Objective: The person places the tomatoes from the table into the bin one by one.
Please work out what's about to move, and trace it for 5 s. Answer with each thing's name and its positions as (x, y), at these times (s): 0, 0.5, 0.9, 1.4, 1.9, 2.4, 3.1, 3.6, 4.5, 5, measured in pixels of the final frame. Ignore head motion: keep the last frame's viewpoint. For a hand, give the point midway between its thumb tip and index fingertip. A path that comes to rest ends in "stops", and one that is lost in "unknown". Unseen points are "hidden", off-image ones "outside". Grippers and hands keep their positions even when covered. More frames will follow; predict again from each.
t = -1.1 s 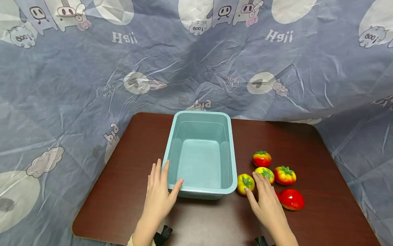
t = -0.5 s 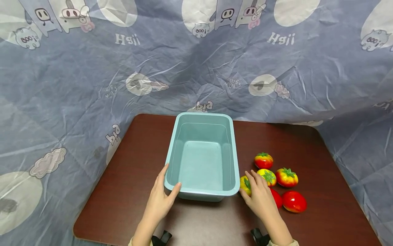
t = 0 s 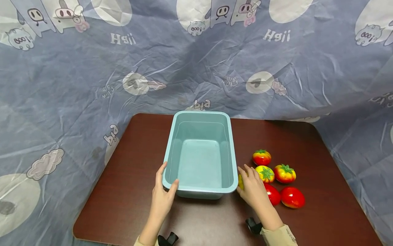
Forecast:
yellow-red tomato: (241, 182) (243, 180) (245, 179) (245, 177) (248, 166) (250, 151) (215, 162) (213, 171) (213, 186) (215, 190)
right hand: (243, 178) (242, 181) (244, 183) (241, 180) (248, 165) (251, 147) (214, 161) (213, 172) (216, 182) (215, 173)

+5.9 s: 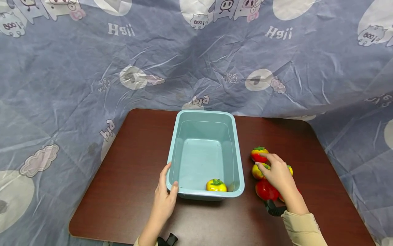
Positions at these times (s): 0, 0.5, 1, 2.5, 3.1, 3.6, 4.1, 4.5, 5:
yellow-red tomato: (260, 171) (261, 170) (258, 171) (256, 155) (237, 146) (220, 155) (212, 166) (213, 171) (215, 179)
right hand: (263, 159) (264, 170) (259, 172) (256, 152) (240, 145) (222, 154) (215, 165) (215, 170) (218, 173)

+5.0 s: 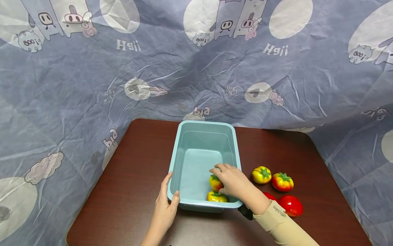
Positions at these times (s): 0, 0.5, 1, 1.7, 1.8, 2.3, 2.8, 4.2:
yellow-red tomato: (217, 182) (209, 164) stops
yellow-red tomato: (262, 176) (262, 176) (262, 176) (262, 176) (262, 176) (260, 172) (257, 171) (253, 172)
right hand: (219, 182) (217, 179) (223, 168) (255, 160) (257, 162) (259, 170) (258, 171) (255, 170)

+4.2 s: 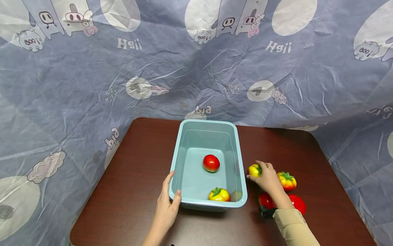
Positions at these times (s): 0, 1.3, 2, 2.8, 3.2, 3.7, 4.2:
yellow-red tomato: (256, 172) (250, 151) (229, 159) (219, 171) (220, 174) (220, 176) (219, 180)
right hand: (257, 169) (253, 146) (228, 158) (218, 173) (219, 176) (220, 177) (221, 178)

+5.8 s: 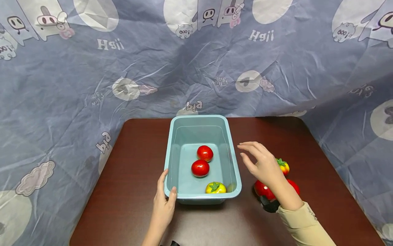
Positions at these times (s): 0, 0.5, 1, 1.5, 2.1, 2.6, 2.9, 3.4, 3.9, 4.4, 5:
yellow-red tomato: (264, 189) (264, 189) (262, 187) (261, 189) (259, 187) (256, 178) (255, 173) (255, 162) (252, 153) (238, 150) (219, 158)
right hand: (244, 153) (261, 165) (260, 183) (261, 191) (259, 187) (254, 177) (255, 170) (258, 160) (258, 149) (242, 145) (219, 159)

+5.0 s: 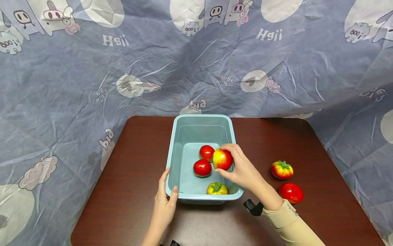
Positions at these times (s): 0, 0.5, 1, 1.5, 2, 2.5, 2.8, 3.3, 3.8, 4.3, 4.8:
yellow-red tomato: (222, 159) (219, 163) stops
right hand: (223, 160) (219, 165) (218, 166) (219, 169) (219, 169) (219, 166) (223, 162) (250, 154) (276, 161) (287, 176) (288, 187)

